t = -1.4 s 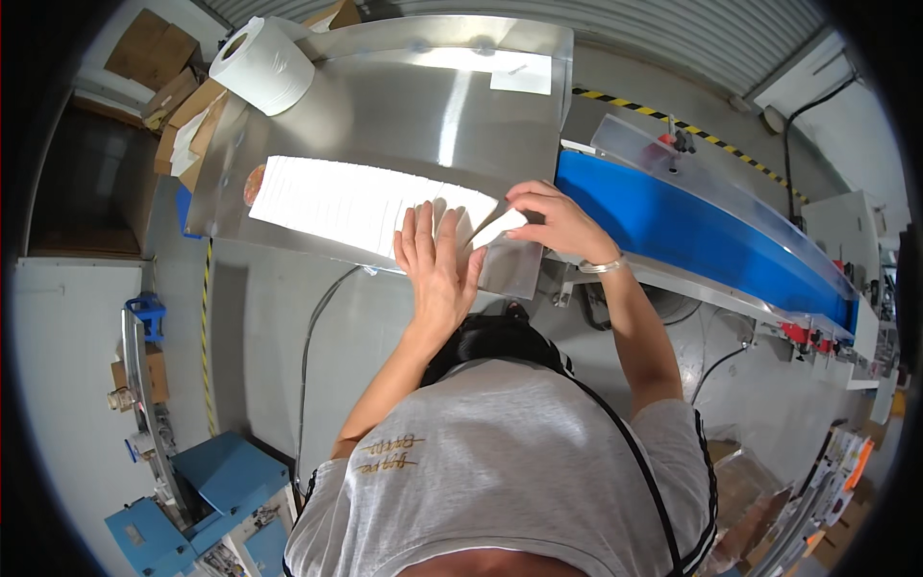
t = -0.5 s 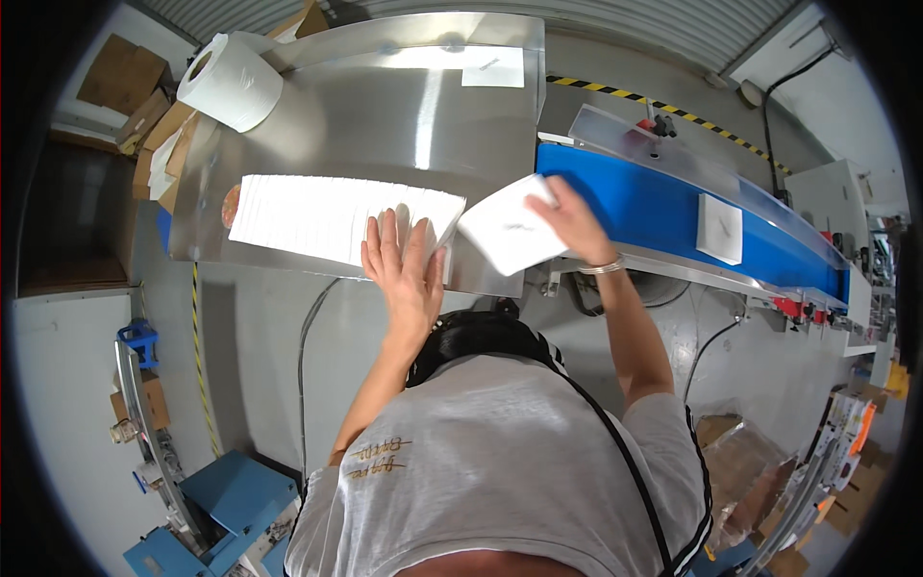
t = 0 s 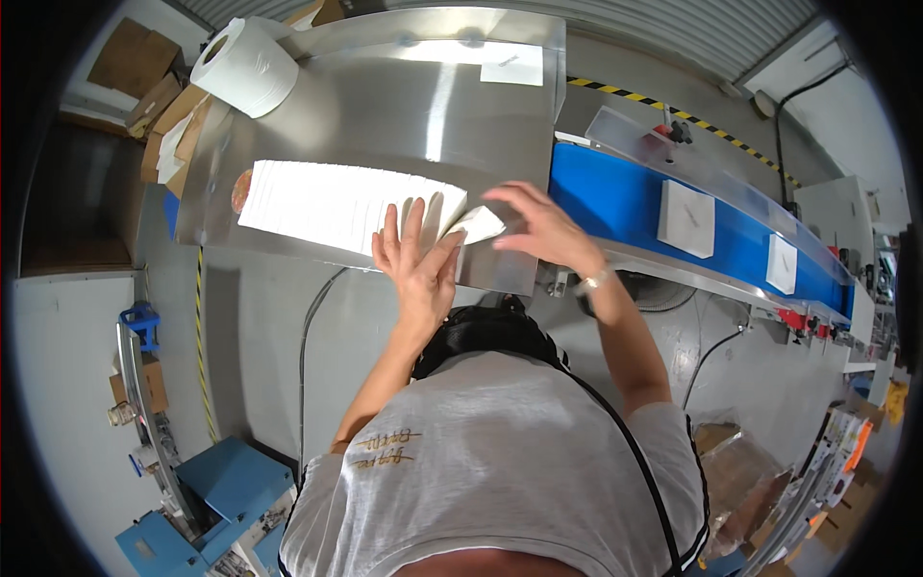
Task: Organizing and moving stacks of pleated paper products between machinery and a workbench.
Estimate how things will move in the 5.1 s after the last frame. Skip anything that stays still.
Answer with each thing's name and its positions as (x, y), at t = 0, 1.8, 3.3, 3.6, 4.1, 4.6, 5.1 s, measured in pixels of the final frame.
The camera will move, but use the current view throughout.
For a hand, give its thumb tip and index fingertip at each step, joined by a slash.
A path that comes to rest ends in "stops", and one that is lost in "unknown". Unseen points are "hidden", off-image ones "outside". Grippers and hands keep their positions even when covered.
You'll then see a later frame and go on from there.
white napkin bundle: (477, 226) (799, 278) (799, 278) hidden hidden hidden hidden
white napkin bundle: hidden (592, 192) (740, 227) (740, 227) (740, 227) (740, 227) hidden
white napkin bundle: hidden hidden (428, 192) (607, 192) (742, 243) stops
white napkin bundle: hidden hidden hidden hidden (401, 197) (723, 240) (723, 240)
white napkin bundle: hidden hidden hidden hidden hidden (345, 201) (567, 184)
left hand: (450, 251)/(454, 228) (412, 237)/(412, 212) (399, 232)/(387, 205) (390, 231)/(393, 208) (385, 228)/(370, 199) (384, 231)/(387, 210) (367, 220)/(365, 199)
right hand: (506, 239)/(501, 198) (607, 185)/(623, 188) (494, 200)/(496, 187) (625, 185)/(649, 181) (497, 195)/(502, 181) (472, 212)/(469, 173) (594, 176)/(612, 182)

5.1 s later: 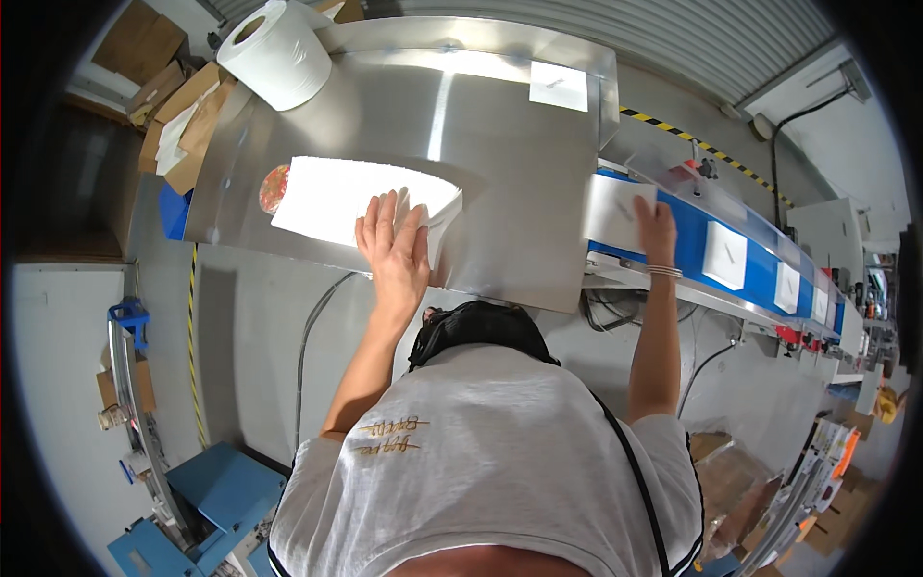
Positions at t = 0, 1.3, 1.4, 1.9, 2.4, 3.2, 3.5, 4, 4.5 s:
white napkin bundle: (620, 212) (762, 272) (762, 272) (762, 272) (762, 272) (762, 272) hidden hidden hidden
white napkin bundle: hidden (456, 213) (458, 221) (774, 278) stops
white napkin bundle: hidden hidden hidden (368, 196) (506, 214) (716, 262) stops
white napkin bundle: hidden hidden hidden hidden hidden (396, 206) (603, 208) (686, 266) (686, 266)
white napkin bundle: hidden hidden hidden hidden hidden hidden hidden (329, 220) (607, 208)
left hand: (420, 232)/(420, 210) (421, 233)/(418, 209) (413, 229)/(401, 202) (399, 229)/(404, 213) (389, 222)/(381, 198) (385, 221)/(373, 196) (372, 221)/(373, 201) (380, 226)/(382, 210) (362, 213)/(362, 192)
right hand: (627, 201)/(640, 206) (460, 226)/(452, 191) (477, 216)/(477, 198) (599, 206)/(621, 184) (544, 197)/(546, 199) (451, 207)/(453, 190) (625, 207)/(638, 199) (419, 217)/(414, 184) (630, 207)/(642, 202)

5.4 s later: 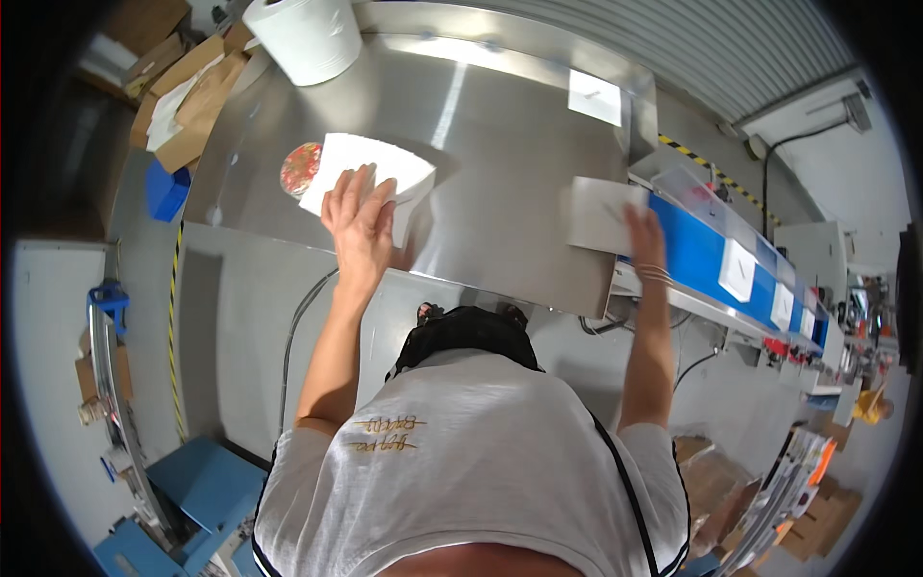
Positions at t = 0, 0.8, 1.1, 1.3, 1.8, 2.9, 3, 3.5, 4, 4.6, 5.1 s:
row of white folded napkins: (368, 176) (368, 176) (368, 176) (368, 176) (368, 176) (368, 176) (368, 176) (354, 161) (351, 160) (575, 229) (564, 214)
white napkin bundle: (607, 216) (755, 274) (755, 274) (755, 274) (755, 274) (755, 274) hidden hidden hidden hidden hidden
white napkin bundle: hidden (504, 192) (632, 219) (793, 281) (793, 281) (793, 281) (793, 281) (793, 281) hidden hidden hidden
white napkin bundle: hidden hidden hidden hidden (441, 187) (731, 257) (731, 257) (731, 257) (731, 257) (731, 257) hidden
white napkin bundle: hidden hidden hidden hidden hidden (432, 147) (519, 184) (835, 311) stops
white napkin bundle: hidden hidden hidden hidden hidden hidden hidden (361, 154) (448, 170) (707, 254) (795, 305)
left hand: (385, 209)/(390, 184) (373, 200)/(365, 175) (365, 201)/(366, 179) (375, 203)/(381, 184) (375, 199)/(360, 169) (366, 193)/(350, 162) (348, 191)/(343, 167) (355, 193)/(360, 176) (340, 190)/(319, 158) (527, 247)/(541, 224) (518, 251)/(538, 235)
right hand: (621, 223)/(628, 209) (502, 186)/(497, 171) (637, 231)/(637, 210) (623, 206)/(646, 189) (444, 194)/(447, 170) (448, 183)/(452, 166) (541, 184)/(546, 176) (555, 191)/(571, 164) (443, 177)/(450, 168) (708, 247)/(719, 251) (571, 258)/(574, 220)

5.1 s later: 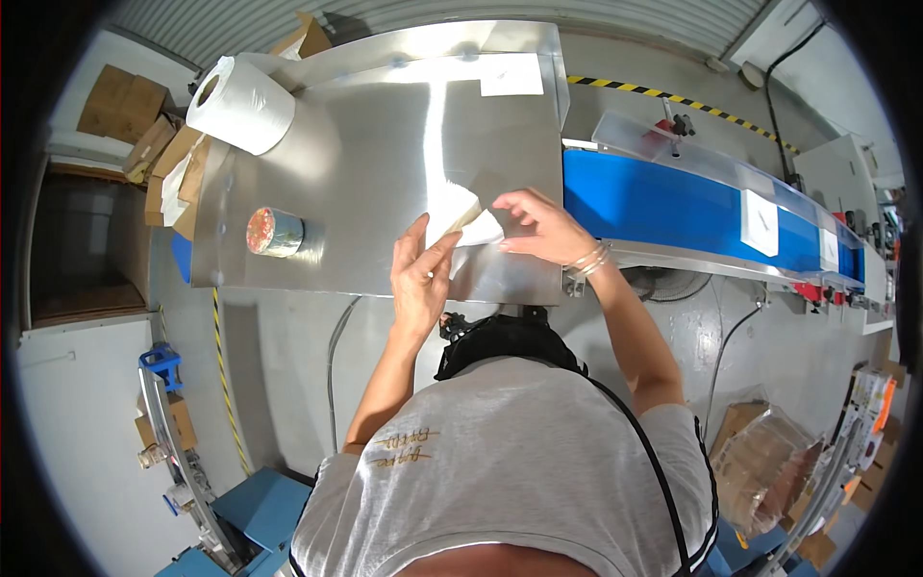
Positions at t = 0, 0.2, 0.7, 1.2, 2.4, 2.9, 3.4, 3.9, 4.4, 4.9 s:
row of white folded napkins: (448, 211) (463, 203) (527, 209) (629, 233) (810, 262) (810, 262) hidden hidden hidden hidden
white napkin bundle: (480, 231) (480, 232) (709, 207) (766, 226) (766, 226) hidden hidden hidden hidden hidden
left hand: (444, 254)/(455, 234) (451, 250)/(434, 216) (449, 243)/(449, 224) (564, 232)/(570, 213) (553, 250)/(558, 246) (559, 249)/(563, 247) (497, 423)/(513, 420) (465, 529)/(476, 529) (587, 576)/(588, 573) (606, 557)/(607, 557)
right hand: (505, 246)/(500, 207) (498, 233)/(493, 203) (717, 197)/(732, 193) (593, 245)/(593, 208) (523, 384)/(521, 387) (477, 394)/(476, 393) (433, 435)/(434, 433) (384, 478)/(385, 473) (399, 493)/(397, 486) outside

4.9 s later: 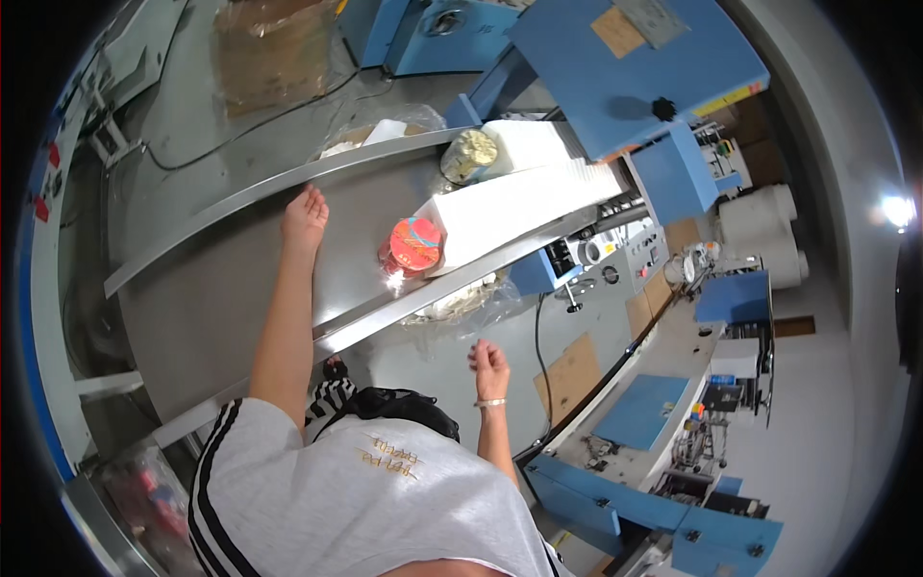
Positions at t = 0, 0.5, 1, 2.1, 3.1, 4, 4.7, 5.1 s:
long stack of white folded napkins: (508, 211) (508, 211) (508, 211) (508, 211) (533, 208) (516, 211) (518, 206) (500, 206)
red cylindrical can: (414, 247) (414, 247) (401, 246) (323, 202) stops
left hand: (304, 189)/(307, 186) (303, 192)/(307, 188) (381, 235)/(375, 214) (411, 285)/(396, 246) (429, 270)/(390, 236) unknown
right hand: (478, 345)/(474, 346) (416, 265)/(426, 231) (418, 268)/(420, 233) (435, 281)/(432, 249) (577, 212)/(590, 199) (577, 219)/(585, 201) (566, 195)/(562, 199) (559, 196)/(553, 200)

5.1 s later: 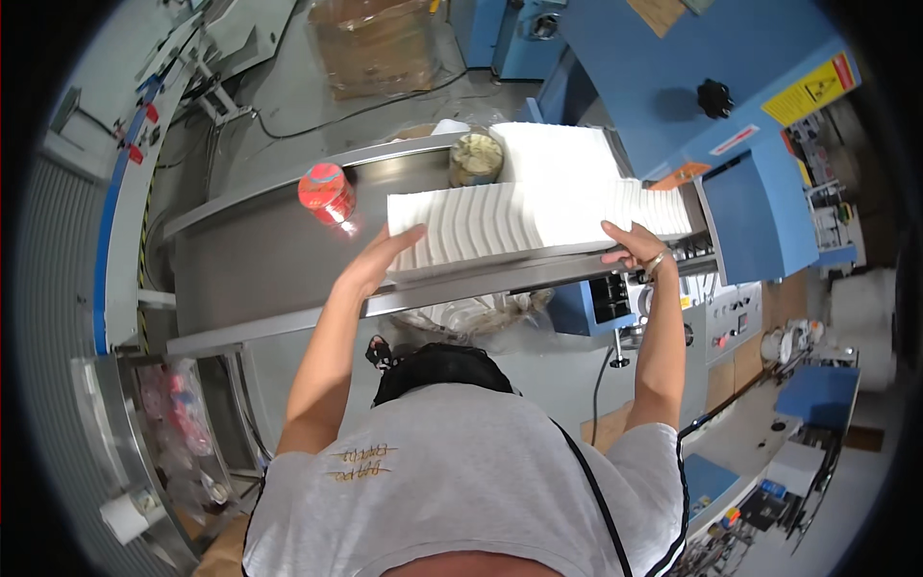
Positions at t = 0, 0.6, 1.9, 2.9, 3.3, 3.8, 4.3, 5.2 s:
long stack of white folded napkins: (498, 222) (361, 258) (366, 233) (355, 234) (300, 262) (300, 264) (270, 259) (115, 427)
red cylindrical can: (327, 193) (327, 193) (409, 149) (582, 231) (582, 231) (582, 231) (582, 231) hidden
left hand: (429, 230)/(406, 221) (286, 276)/(288, 262) (276, 267)/(265, 251) (274, 260)/(266, 247) (230, 274)/(235, 262) (227, 271)/(237, 265) (236, 276)/(239, 266) (125, 463)/(133, 459)
right hand: (602, 223)/(609, 229) (445, 260)/(473, 227) (401, 175)/(435, 121) (457, 175)/(490, 179) (413, 207)/(434, 216) (414, 226)/(433, 226) (353, 242)/(379, 222) (106, 381)/(110, 376)

